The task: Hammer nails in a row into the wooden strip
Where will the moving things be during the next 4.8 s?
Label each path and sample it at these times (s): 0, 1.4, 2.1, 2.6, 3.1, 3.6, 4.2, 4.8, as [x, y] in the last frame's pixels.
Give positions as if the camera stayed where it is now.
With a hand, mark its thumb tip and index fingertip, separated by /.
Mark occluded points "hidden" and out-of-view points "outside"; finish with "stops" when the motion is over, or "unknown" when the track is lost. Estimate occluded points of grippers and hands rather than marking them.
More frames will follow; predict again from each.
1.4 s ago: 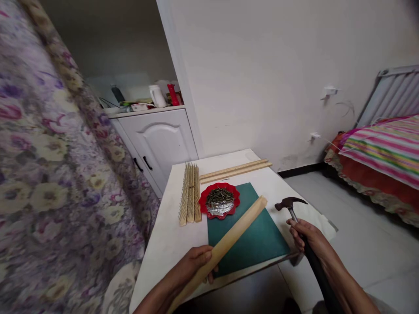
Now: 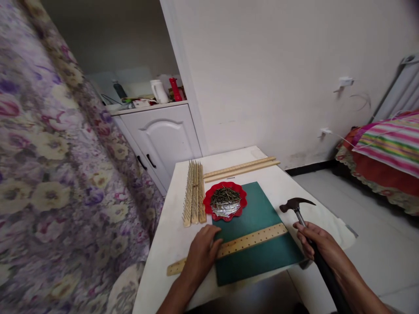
claw hammer with black handle: [316, 252] [309, 249] [313, 260] [315, 260] [332, 261] [329, 261] [322, 259] [315, 255]
metal nail: hidden [255, 199] [347, 237] [347, 230] [311, 218] [308, 216] [303, 215] [281, 222]
left hand: [220, 240]/[224, 232] [240, 197]/[241, 199] [279, 219]/[279, 220] [287, 222]/[285, 222] [281, 217]/[281, 219] [280, 219]/[283, 221] [280, 220]/[283, 221] [271, 238]/[271, 229]
right hand: [297, 225]/[297, 229] [291, 224]/[292, 224] [291, 232]/[292, 229] [294, 229]/[296, 239] [313, 228]/[314, 236] [310, 231]/[305, 236] [303, 237]/[297, 239] [298, 231]/[294, 236]

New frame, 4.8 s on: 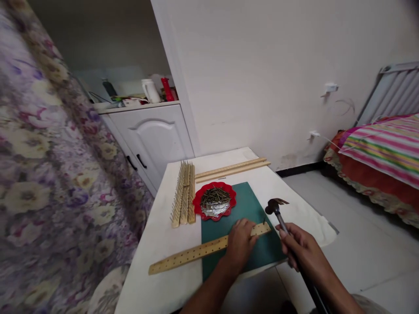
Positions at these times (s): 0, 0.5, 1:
claw hammer with black handle: [295, 252] [286, 246] [282, 240]
left hand: [257, 237]/[258, 229] [227, 210]/[231, 211] [228, 196]/[222, 202]
right hand: [280, 230]/[277, 235] [273, 226]/[270, 228] [271, 227]/[269, 231]

